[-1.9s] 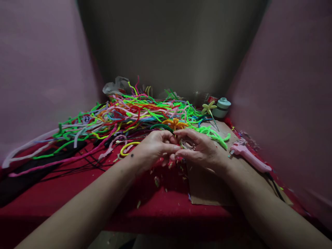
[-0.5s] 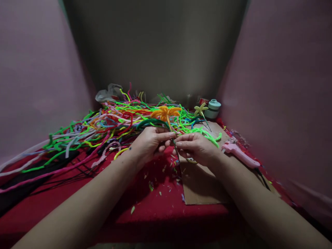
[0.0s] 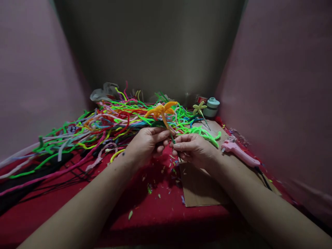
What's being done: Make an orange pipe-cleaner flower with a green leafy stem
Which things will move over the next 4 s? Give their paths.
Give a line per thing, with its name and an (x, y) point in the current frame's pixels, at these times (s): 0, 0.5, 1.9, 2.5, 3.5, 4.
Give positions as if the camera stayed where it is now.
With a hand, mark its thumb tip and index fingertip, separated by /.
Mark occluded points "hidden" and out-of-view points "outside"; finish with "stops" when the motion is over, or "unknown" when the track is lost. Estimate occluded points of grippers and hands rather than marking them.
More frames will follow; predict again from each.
orange pipe-cleaner flower with green leaf: (163, 115) (168, 112) (166, 117) (173, 112) stops
left hand: (172, 132)/(169, 139) (172, 142)/(172, 140) (173, 143)/(165, 147) (167, 140)/(165, 140) (172, 142)/(174, 141) (171, 140)/(173, 139)

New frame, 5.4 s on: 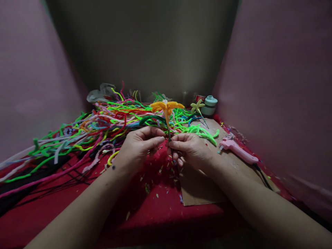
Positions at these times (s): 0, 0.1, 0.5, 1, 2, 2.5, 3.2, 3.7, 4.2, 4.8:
orange pipe-cleaner flower with green leaf: (167, 111) (166, 111) (167, 113) (168, 118) (168, 123) (168, 127) (174, 119) (173, 97) (185, 100) (192, 107)
left hand: (167, 139)/(164, 136) (169, 140)/(166, 140) (172, 141)/(166, 144) (172, 139)/(170, 145) (165, 134)/(160, 128) (173, 148)/(175, 140) (173, 139)/(170, 138) (183, 110)/(175, 114) (194, 102)/(192, 104) (198, 116)/(197, 112)
right hand: (168, 143)/(171, 149) (168, 143)/(171, 149) (167, 146)/(168, 152) (165, 153)/(164, 153) (167, 152)/(164, 154) (165, 152)/(160, 157) (168, 140)/(166, 148) (177, 127)/(173, 140) (156, 182)/(162, 184) (158, 183)/(161, 184)

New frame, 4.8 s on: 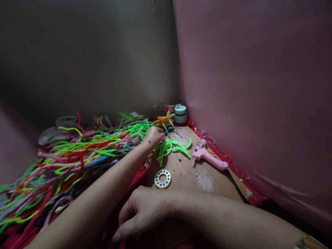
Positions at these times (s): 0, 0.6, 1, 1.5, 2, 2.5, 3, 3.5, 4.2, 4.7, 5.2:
orange pipe cleaner: hidden hidden hidden hidden hidden hidden hidden hidden (25, 168) outside (114, 129)
left hand: (168, 132)/(166, 128) (125, 167)/(128, 170) (102, 200)/(100, 204) (96, 203)/(108, 195) (96, 203)/(112, 194) (104, 200)/(115, 192) (55, 166)/(65, 163) unknown
right hand: (114, 248)/(124, 242) (114, 240)/(124, 235) (125, 195)/(133, 200) (148, 185)/(146, 175) (160, 187)/(147, 186) (153, 179)/(148, 179) (114, 210)/(117, 220) (109, 212)/(109, 220) (83, 173)/(78, 163) (99, 172)/(79, 165) (106, 132)/(97, 136)

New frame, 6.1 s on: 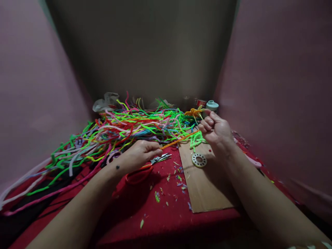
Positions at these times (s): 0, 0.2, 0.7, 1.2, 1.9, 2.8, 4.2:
orange pipe cleaner: (180, 140) (176, 143) (174, 132) (177, 135) (205, 133) (185, 133) (188, 135)
red and yellow scissors: (149, 166) (149, 166) (149, 166) (149, 166) (149, 166) hidden (161, 151)
left hand: (164, 151)/(155, 160) (159, 148)/(156, 155) (161, 148)/(165, 144) (161, 145)/(162, 148) (163, 145)/(162, 160) unknown
right hand: (210, 110)/(208, 110) (240, 104)/(234, 101) (166, 137)/(166, 141) (174, 136)/(175, 138) (169, 147)/(167, 147) (186, 132)/(183, 135) (180, 138)/(176, 144)

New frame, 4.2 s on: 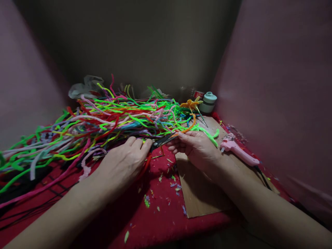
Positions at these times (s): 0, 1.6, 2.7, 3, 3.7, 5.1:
right hand: (177, 133)/(171, 141) (176, 134)/(170, 140) (171, 144)/(167, 145) (175, 138)/(172, 140) stops

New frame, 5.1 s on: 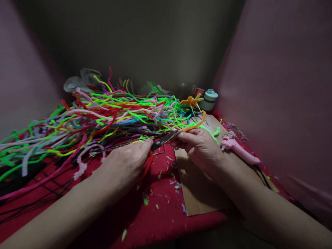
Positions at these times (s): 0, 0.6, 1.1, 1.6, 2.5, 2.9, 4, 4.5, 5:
orange pipe cleaner: (190, 128) (189, 128) (188, 130) (182, 135) (187, 132) (193, 129) (188, 129) (182, 139) (187, 132)
red and yellow scissors: (154, 147) (155, 146) (155, 148) (144, 135) (153, 142) (157, 147) (154, 141) (150, 140) hidden
left hand: (141, 155)/(150, 151) (141, 157)/(153, 147) (142, 158)/(151, 152) (160, 144)/(158, 136) (157, 153)/(157, 145) (150, 157)/(158, 147) (159, 155)/(160, 145) (166, 153)/(162, 143) unknown
right hand: (177, 134)/(175, 136) (174, 137)/(172, 138) (174, 138)/(173, 139) (170, 143)/(168, 145) (174, 138)/(172, 140) (178, 134)/(176, 133) (178, 133)/(176, 134) (168, 147)/(168, 147) (175, 138)/(174, 138)

